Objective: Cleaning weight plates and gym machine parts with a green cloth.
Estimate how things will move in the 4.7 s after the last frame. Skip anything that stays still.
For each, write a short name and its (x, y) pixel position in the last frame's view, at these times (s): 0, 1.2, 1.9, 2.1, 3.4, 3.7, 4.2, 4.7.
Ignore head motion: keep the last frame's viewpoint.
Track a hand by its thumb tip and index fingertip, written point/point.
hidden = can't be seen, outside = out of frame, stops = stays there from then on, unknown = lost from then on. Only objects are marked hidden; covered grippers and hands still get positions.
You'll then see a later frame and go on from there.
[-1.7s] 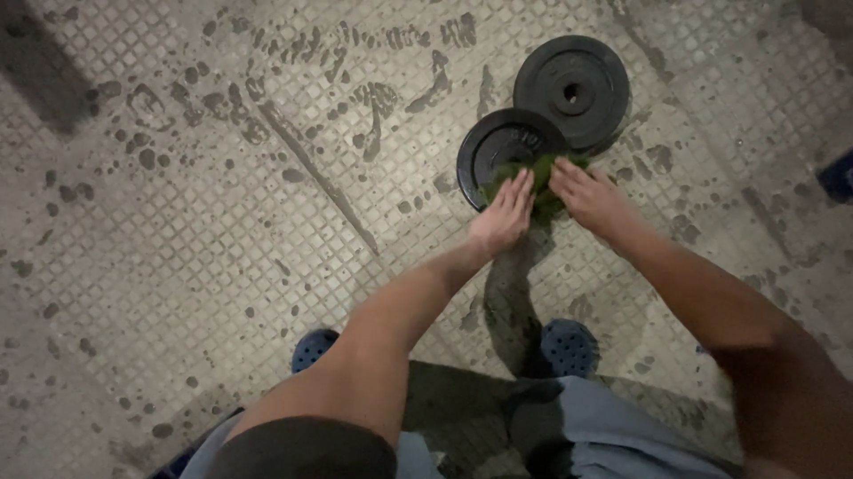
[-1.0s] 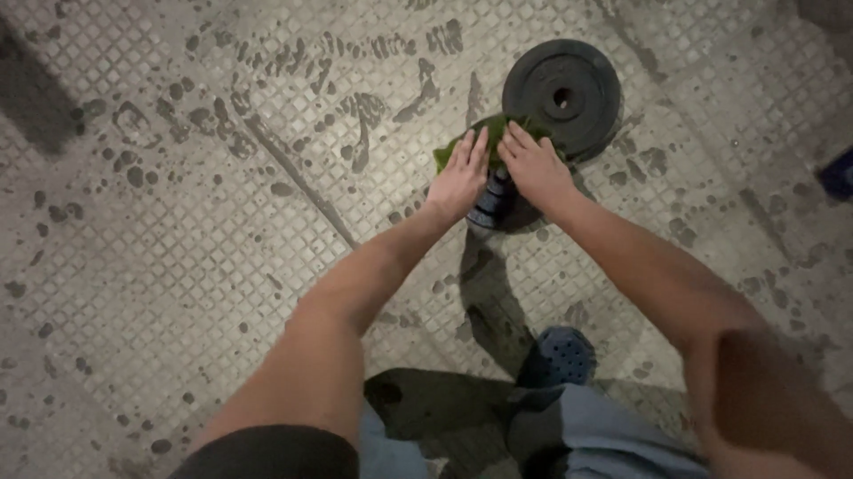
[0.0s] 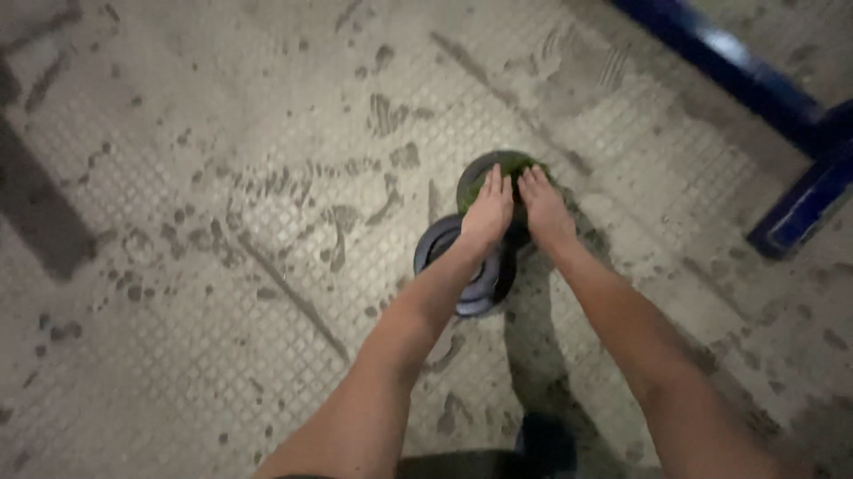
black weight plate: (464, 266) (483, 256) (485, 271) (484, 273) hidden hidden hidden hidden
left hand: (505, 197)/(507, 172) (477, 225)/(458, 206) (471, 237)/(455, 228) (465, 239)/(447, 231) unknown
right hand: (531, 200)/(523, 174) (530, 252)/(538, 255) (517, 263)/(535, 266) (514, 257)/(514, 265) unknown

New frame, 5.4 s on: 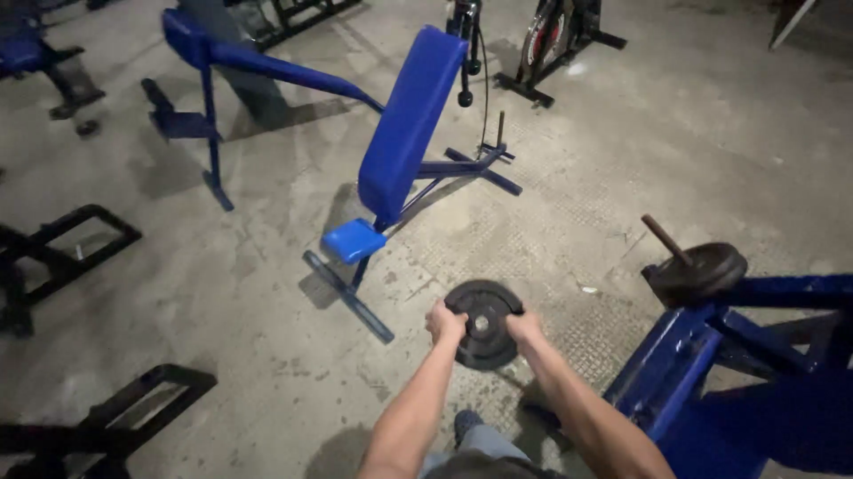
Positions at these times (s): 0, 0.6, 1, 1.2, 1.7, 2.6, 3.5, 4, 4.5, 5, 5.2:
black weight plate: (481, 323) (490, 198) (529, 142) (544, 121) (556, 59) outside (550, 27) (544, 49) (517, 83) (508, 100) (503, 103)
left hand: (468, 321)/(443, 300) (484, 202)/(463, 193) (522, 153)/(501, 146) (536, 127)/(513, 124) (546, 65)/(523, 70) outside/(535, 11) (554, 43)/(550, 50) (553, 59)/(550, 66) (520, 98)/(518, 102) (512, 117)/(506, 118) (505, 121)/(502, 123)
right hand: (499, 311)/(506, 297) (505, 198)/(514, 193) (541, 146)/(550, 144) (556, 128)/(567, 126) (564, 59)/(569, 61) outside/(529, 7) (539, 32)/(524, 38) (534, 53)/(521, 62) (507, 80)/(496, 85) (494, 101)/(492, 104) (487, 102)/(489, 105)

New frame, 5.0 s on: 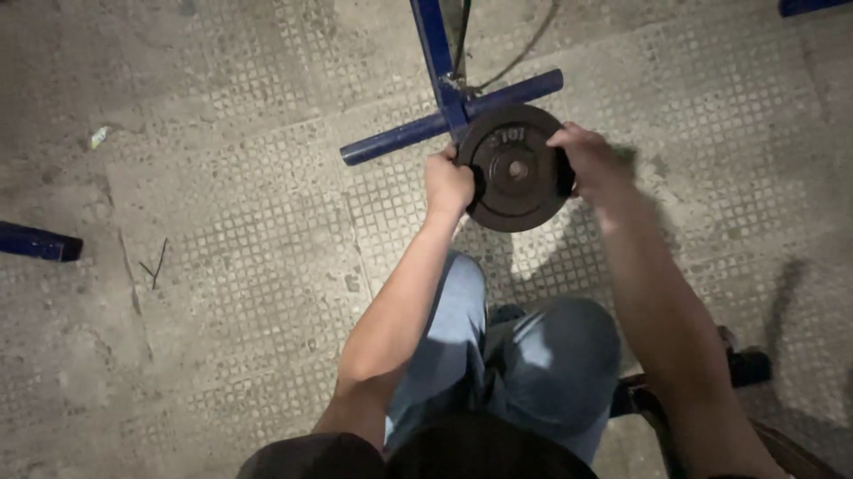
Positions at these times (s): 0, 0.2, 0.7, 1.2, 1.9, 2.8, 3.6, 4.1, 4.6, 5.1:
black weight plate: (516, 169) (525, 159) (502, 156) (484, 155) (481, 159) (429, 174) hidden hidden hidden hidden
left hand: (458, 166)/(468, 146) (467, 149)/(472, 142) (455, 148)/(458, 140) (446, 146)/(443, 141) (448, 153)/(440, 146) (263, 189)/(206, 126) outside outside outside outside
right hand: (555, 138)/(554, 136) (570, 119)/(561, 131) (550, 126)/(537, 136) (527, 128)/(505, 131) (524, 146)/(512, 149) (346, 205)/(328, 153) outside unknown

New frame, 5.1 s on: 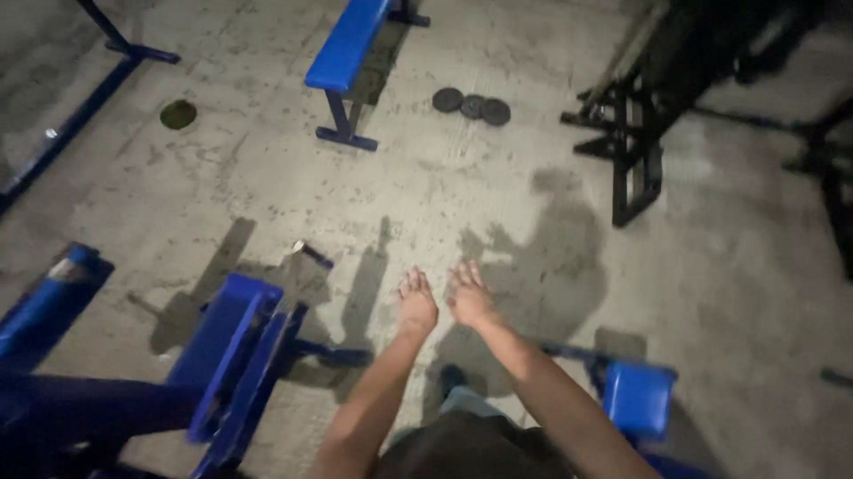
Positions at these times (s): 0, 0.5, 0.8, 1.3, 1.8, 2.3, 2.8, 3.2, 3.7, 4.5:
left hand: (431, 298)/(418, 271) (396, 171)/(390, 157) (348, 119)/(334, 106) (265, 67)/(248, 64) (189, 11)/(171, 7) outside outside (146, 32)/(131, 37) (180, 99)/(168, 105) (182, 117)/(184, 122)
right hand: (450, 300)/(450, 270) (405, 173)/(398, 153) (353, 120)/(344, 105) (274, 69)/(261, 59) (190, 9)/(173, 3) outside outside (153, 33)/(142, 36) (178, 92)/(167, 94) (179, 99)/(170, 105)

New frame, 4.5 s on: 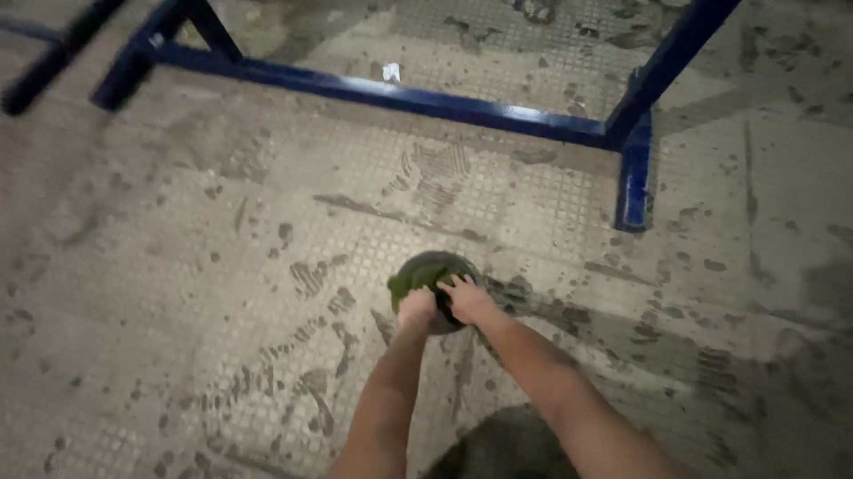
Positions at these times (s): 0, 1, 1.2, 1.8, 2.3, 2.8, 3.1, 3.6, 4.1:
green cloth: (426, 282) (431, 284) (431, 277) (443, 275) (443, 271) (434, 278) (436, 281) (439, 280) (439, 309)
left hand: (429, 299)/(427, 298) (435, 310)/(435, 283) (431, 297)/(440, 273) (449, 294)/(457, 273) (448, 286)/(450, 266) (437, 298)/(428, 277) (448, 294)/(439, 276) (441, 298)/(430, 279) (448, 332)/(438, 308)
right hand: (449, 303)/(436, 281) (457, 311)/(456, 288) (465, 306)/(455, 284) (466, 303)/(462, 277) (473, 294)/(462, 276) (465, 285)/(450, 268) (479, 295)/(460, 279) (472, 291)/(461, 269) (476, 327)/(463, 309)

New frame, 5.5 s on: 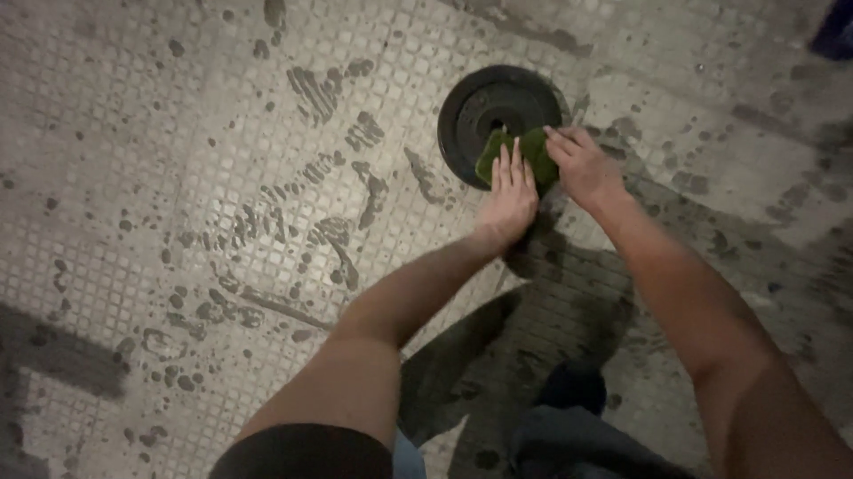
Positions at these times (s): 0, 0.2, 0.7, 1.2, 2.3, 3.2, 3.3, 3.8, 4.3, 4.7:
green cloth: (520, 157) (497, 173) (475, 131) (516, 90) (478, 106) (494, 121) (493, 115) (495, 127) (535, 156) (494, 135)
black weight plate: (500, 126) (500, 126) (500, 126) (500, 126) (500, 126) (500, 126) (500, 126) (525, 147) (534, 189) (487, 197)
left hand: (525, 187)/(520, 156) (482, 189)/(482, 165) (461, 140)/(469, 105) (496, 110)/(509, 78) (532, 167)/(507, 107) (535, 186)/(525, 127) (539, 172)/(533, 119) (536, 190)/(532, 131) (531, 172)/(526, 161) (508, 176)/(498, 150)
right hand: (565, 166)/(546, 145) (532, 184)/(523, 166) (497, 171)/(489, 150) (548, 133)/(547, 104) (499, 91)/(524, 55) (476, 117)/(532, 57) (481, 120)/(537, 55) (496, 127)/(529, 65) (550, 110)/(568, 90) (521, 109)/(522, 125)

